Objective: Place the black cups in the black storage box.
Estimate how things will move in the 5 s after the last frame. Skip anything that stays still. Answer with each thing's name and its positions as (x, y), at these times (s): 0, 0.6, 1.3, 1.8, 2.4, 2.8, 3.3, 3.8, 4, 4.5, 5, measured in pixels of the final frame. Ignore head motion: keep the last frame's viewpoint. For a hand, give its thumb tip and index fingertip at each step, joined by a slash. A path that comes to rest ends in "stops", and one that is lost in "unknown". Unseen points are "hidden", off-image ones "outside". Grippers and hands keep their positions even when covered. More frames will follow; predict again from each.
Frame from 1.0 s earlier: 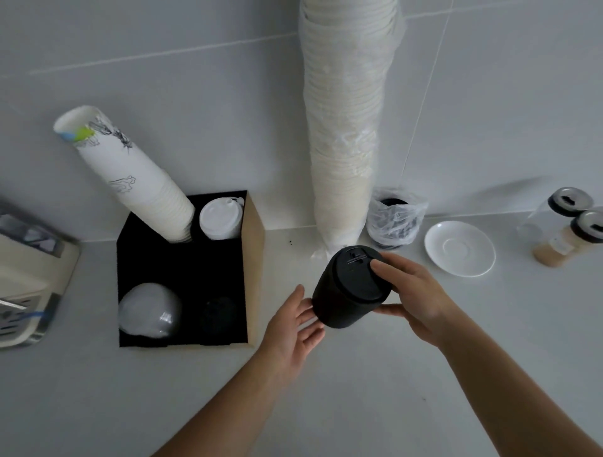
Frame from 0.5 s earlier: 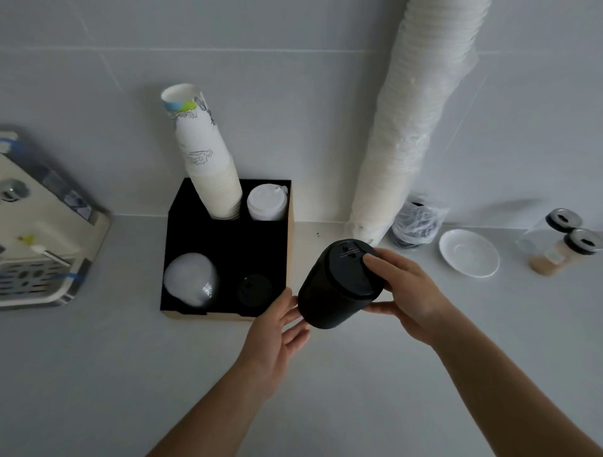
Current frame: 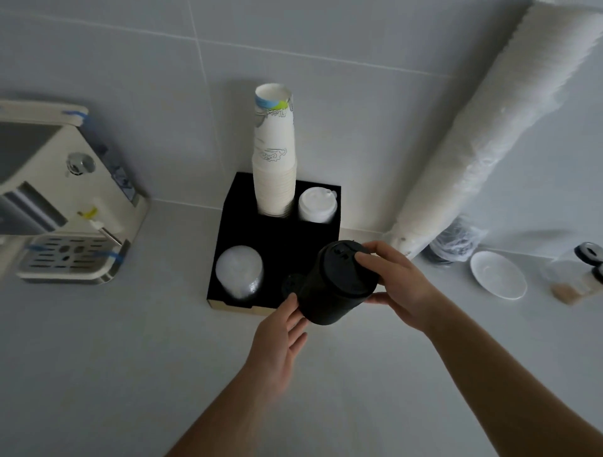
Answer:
stack of black cup lids: (337, 282) (305, 266) (302, 265) (306, 264) (311, 260) (313, 259) (311, 258) stops
left hand: (295, 297)/(304, 298) (273, 272)/(281, 284) (277, 259)/(288, 273) (280, 255)/(294, 269) (287, 255)/(300, 267) (314, 252)/(307, 254) (313, 250)/(309, 250) (309, 248)/(303, 248) (304, 256)/(295, 251) (221, 286)/(208, 297) (230, 274)/(230, 287)
right hand: (355, 256)/(350, 256) (316, 241)/(309, 238) (309, 244)/(303, 242) (313, 248)/(308, 242) (319, 247)/(319, 237) (334, 251)/(327, 240) (329, 248)/(324, 242) (334, 257)/(322, 244) (330, 258)/(333, 240) (259, 287)/(253, 272) (242, 294)/(253, 269)

